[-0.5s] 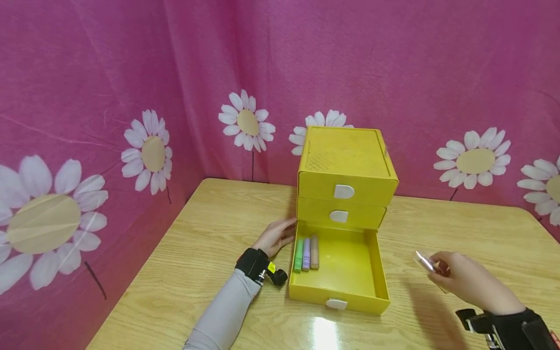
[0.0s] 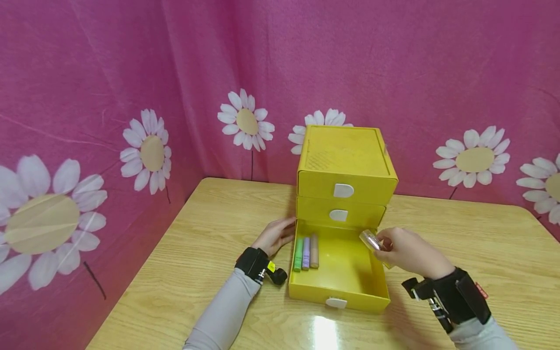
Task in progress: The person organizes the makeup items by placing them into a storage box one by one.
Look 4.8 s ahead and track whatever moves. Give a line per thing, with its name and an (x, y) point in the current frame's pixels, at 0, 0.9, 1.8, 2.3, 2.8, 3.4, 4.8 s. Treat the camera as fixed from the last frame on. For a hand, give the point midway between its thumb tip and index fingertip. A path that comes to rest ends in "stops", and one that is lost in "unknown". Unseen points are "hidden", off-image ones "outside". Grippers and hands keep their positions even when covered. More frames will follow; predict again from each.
gold lipstick with clear cap: (373, 244) (327, 244) (324, 253) (322, 253) (320, 247) stops
right hand: (372, 248) (333, 242) (322, 251) (322, 250) (322, 241) (327, 273) (336, 301)

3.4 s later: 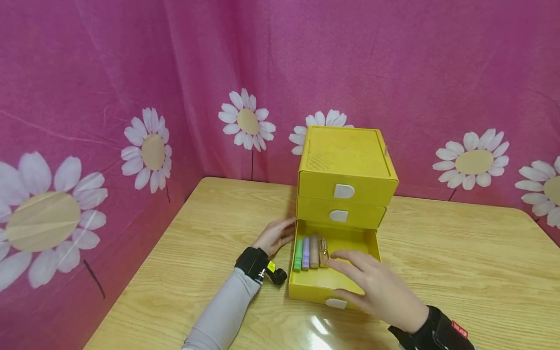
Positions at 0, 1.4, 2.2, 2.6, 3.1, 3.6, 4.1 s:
yellow drawer with white handle: (339, 270) (338, 269) (338, 257) (338, 250) (337, 240) (336, 235) (335, 232)
right hand: (327, 273) (336, 301) (333, 282) (330, 270) (332, 251) (332, 240) (332, 235)

